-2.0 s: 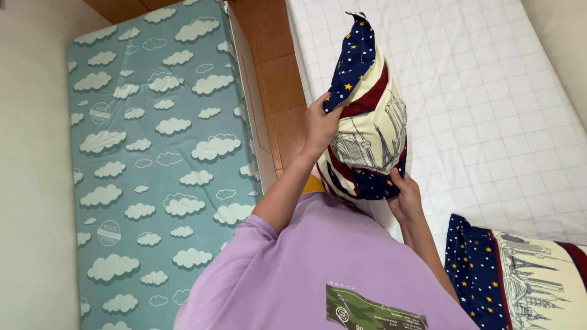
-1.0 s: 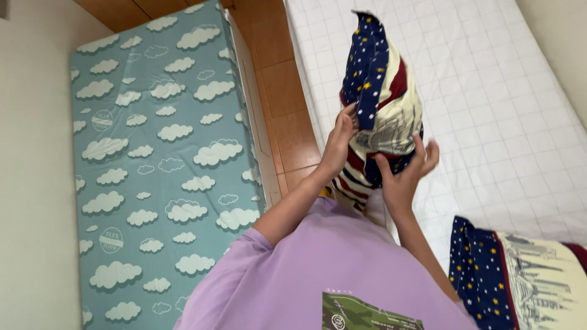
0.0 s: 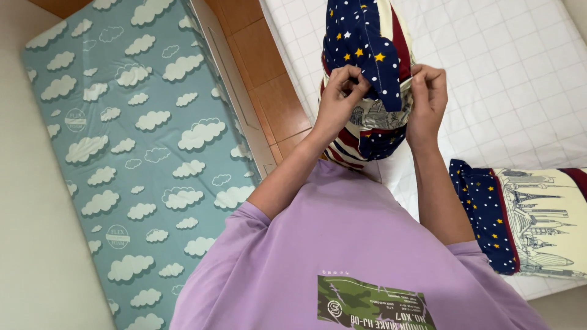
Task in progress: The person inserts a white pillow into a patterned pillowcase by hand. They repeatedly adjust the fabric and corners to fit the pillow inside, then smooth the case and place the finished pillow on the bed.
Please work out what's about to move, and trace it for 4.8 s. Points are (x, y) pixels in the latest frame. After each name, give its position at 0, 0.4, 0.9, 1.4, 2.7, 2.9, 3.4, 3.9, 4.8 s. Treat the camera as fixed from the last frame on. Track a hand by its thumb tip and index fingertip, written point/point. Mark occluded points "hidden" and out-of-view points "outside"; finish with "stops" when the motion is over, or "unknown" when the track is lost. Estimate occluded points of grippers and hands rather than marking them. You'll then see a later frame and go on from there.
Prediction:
star and stripe patterned pillowcase: (369, 82) (378, 79) (381, 78) (376, 75) (386, 87) (386, 84) (380, 80) (372, 80) (368, 84)
left hand: (368, 80)/(364, 78) (368, 72)/(364, 75) (368, 69)/(366, 69) (356, 75)/(354, 53) (369, 90)/(366, 88) (371, 89)/(371, 81) (364, 81)/(361, 80) (355, 101)/(355, 76) (350, 88)/(348, 81)
right hand: (415, 74)/(415, 74) (418, 71)/(423, 61) (410, 73)/(431, 59) (415, 85)/(423, 88) (437, 78)/(444, 74) (409, 84)/(419, 82) (410, 94)/(410, 99) (410, 87)/(408, 91) (407, 90)/(411, 103)

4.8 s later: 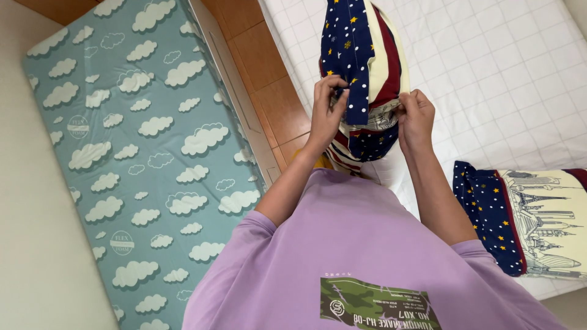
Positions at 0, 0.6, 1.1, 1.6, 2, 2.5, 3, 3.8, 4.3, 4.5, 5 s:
star and stripe patterned pillowcase: (365, 87) (365, 80) (363, 79) (359, 82) (358, 82) (348, 81) (351, 113) (343, 141) (358, 148) (371, 144) (368, 137)
white pillow: hidden hidden hidden (367, 150) (374, 154) (374, 155) (389, 175) (431, 96) (445, 104) (463, 93) (505, 94)
left hand: (347, 92)/(345, 85) (354, 88)/(344, 71) (351, 59)/(339, 59) (329, 47)/(324, 35) (333, 43)/(329, 39) (300, 73)/(303, 61) (306, 103)/(322, 101) (327, 111)/(321, 107) (347, 142)/(325, 125) (364, 151)/(347, 140) (334, 141)/(308, 143)
right hand: (405, 93)/(409, 105) (386, 92)/(390, 103) (363, 116)/(372, 111) (375, 123)/(375, 125) (390, 109)/(394, 107) (400, 78)/(380, 87) (401, 82)/(380, 94) (362, 137)/(359, 134) (384, 135)/(378, 143) (376, 122)/(377, 122) (435, 92)/(439, 106)

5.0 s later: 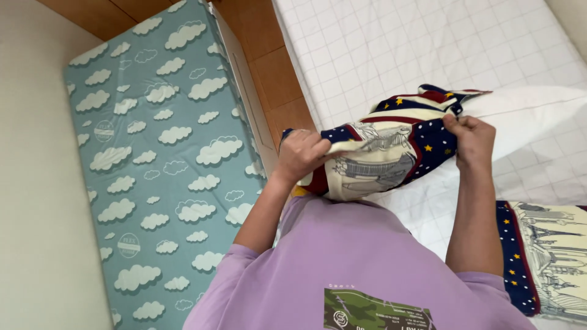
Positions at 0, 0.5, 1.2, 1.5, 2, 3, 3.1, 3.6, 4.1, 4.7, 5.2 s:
star and stripe patterned pillowcase: (378, 152) (357, 151) (333, 153) (339, 156) (330, 155) (340, 126) (333, 120) (338, 159) (343, 126) (331, 158) (330, 156)
white pillow: (514, 117) (492, 145) (443, 139) (447, 138) (442, 131) (428, 123) (424, 122) (420, 125) (421, 119) (426, 123) (417, 118)
left hand: (345, 152)/(320, 152) (350, 166)/(339, 123) (371, 149)/(363, 128) (373, 149)/(359, 144) (347, 155)/(335, 154) (338, 136)/(335, 134) (335, 133)/(333, 126) (349, 155)/(345, 137) (341, 146)/(340, 138) (346, 120)/(345, 125) (346, 125)/(345, 117)
right hand: (445, 115)/(448, 128) (391, 129)/(390, 136) (390, 138)/(389, 136) (394, 135)/(401, 142) (496, 116)/(507, 114) (359, 149)/(368, 136) (357, 151)/(366, 135) (353, 150)/(358, 132) (352, 141)/(358, 124) (352, 133)/(354, 118) (344, 129)/(346, 113)

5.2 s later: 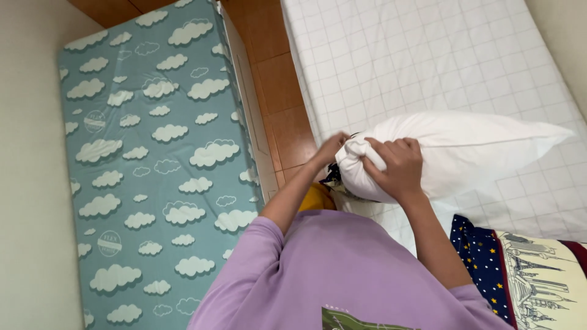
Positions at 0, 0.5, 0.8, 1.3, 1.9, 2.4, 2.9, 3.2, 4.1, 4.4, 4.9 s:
star and stripe patterned pillowcase: (333, 174) (354, 132) (335, 165) (335, 145) (335, 174) (352, 161) (344, 154) (330, 155) (363, 153) (369, 157) (373, 140)
white pillow: (440, 154) (438, 142) (443, 144) (445, 151) (429, 188) (447, 176) (437, 171) (402, 175) (397, 189) (401, 188) (392, 192)
left hand: (352, 145)/(351, 137) (347, 146)/(346, 140) (345, 143)/(348, 140) (359, 154)/(355, 143) (365, 181)/(362, 164) (392, 209)/(382, 158) (376, 197)/(367, 149) (358, 192)/(351, 152) (343, 176)/(345, 172) (353, 185)/(356, 180) (378, 167)/(376, 155)
right hand: (363, 156)/(366, 141) (364, 155)/(365, 137) (373, 155)/(375, 137) (369, 150)/(375, 137) (368, 181)/(371, 183) (383, 168)/(384, 171) (474, 164)/(554, 135) (390, 191)/(429, 140) (378, 195)/(384, 165) (379, 198)/(388, 169) (367, 204)/(374, 184)

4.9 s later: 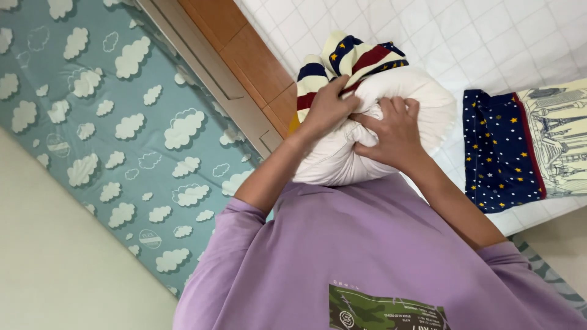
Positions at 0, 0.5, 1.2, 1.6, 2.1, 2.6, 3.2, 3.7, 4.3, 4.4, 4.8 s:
star and stripe patterned pillowcase: (344, 64) (343, 70) (327, 63) (322, 60) (320, 50) (316, 39) (324, 25) (319, 22) (318, 27) (315, 28) (329, 32)
white pillow: (381, 124) (399, 87) (376, 108) (381, 99) (389, 69) (375, 77) (396, 41) (388, 46) (397, 42) (399, 42) (402, 50)
left hand: (358, 99)/(354, 81) (366, 126)/(360, 116) (337, 113)/(344, 91) (340, 104)/(346, 77) (344, 88)/(359, 72) (314, 85)/(323, 62) (343, 68)/(347, 51) (315, 44)/(311, 15) (318, 61)/(314, 37) (324, 63)/(323, 39) (302, 82)/(282, 59)
right hand: (357, 147)/(358, 122) (352, 90)/(360, 69) (349, 130)/(350, 100) (345, 123)/(347, 103) (358, 66)/(367, 65) (343, 78)/(341, 62) (329, 85)/(339, 51) (319, 101)/(327, 56) (328, 77)/(338, 51) (327, 70)/(335, 44) (343, 58)/(347, 54)

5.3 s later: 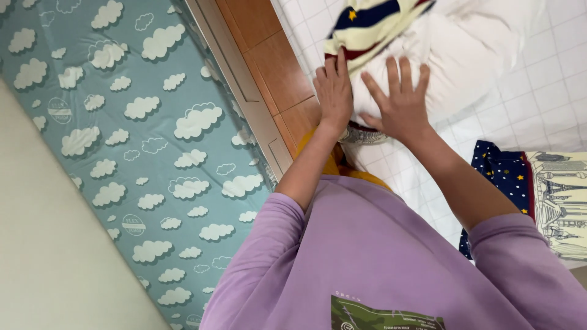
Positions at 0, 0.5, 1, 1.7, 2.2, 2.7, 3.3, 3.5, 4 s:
star and stripe patterned pillowcase: (369, 27) (357, 33) (353, 69) (321, 74) (309, 86) (302, 90) (305, 99) (317, 89) (343, 75)
white pillow: (440, 64) (448, 46) (432, 92) (358, 131) (351, 148) (353, 154) (357, 143) (368, 127) (376, 126)
left hand: (341, 83)/(339, 50) (356, 91)/(358, 69) (343, 130)/(348, 123) (323, 93)/(324, 76) (314, 101)/(315, 97) (323, 113)/(317, 101) (346, 111)/(339, 112) (363, 118)/(360, 111) (367, 112)/(371, 92)
right hand: (360, 114)/(362, 74) (369, 70)/(382, 49) (474, 51)/(540, 8) (369, 138)/(384, 117) (356, 145)/(369, 133) (348, 171)/(380, 143) (349, 148)/(353, 125) (354, 110)/(357, 90) (378, 88)/(384, 73)

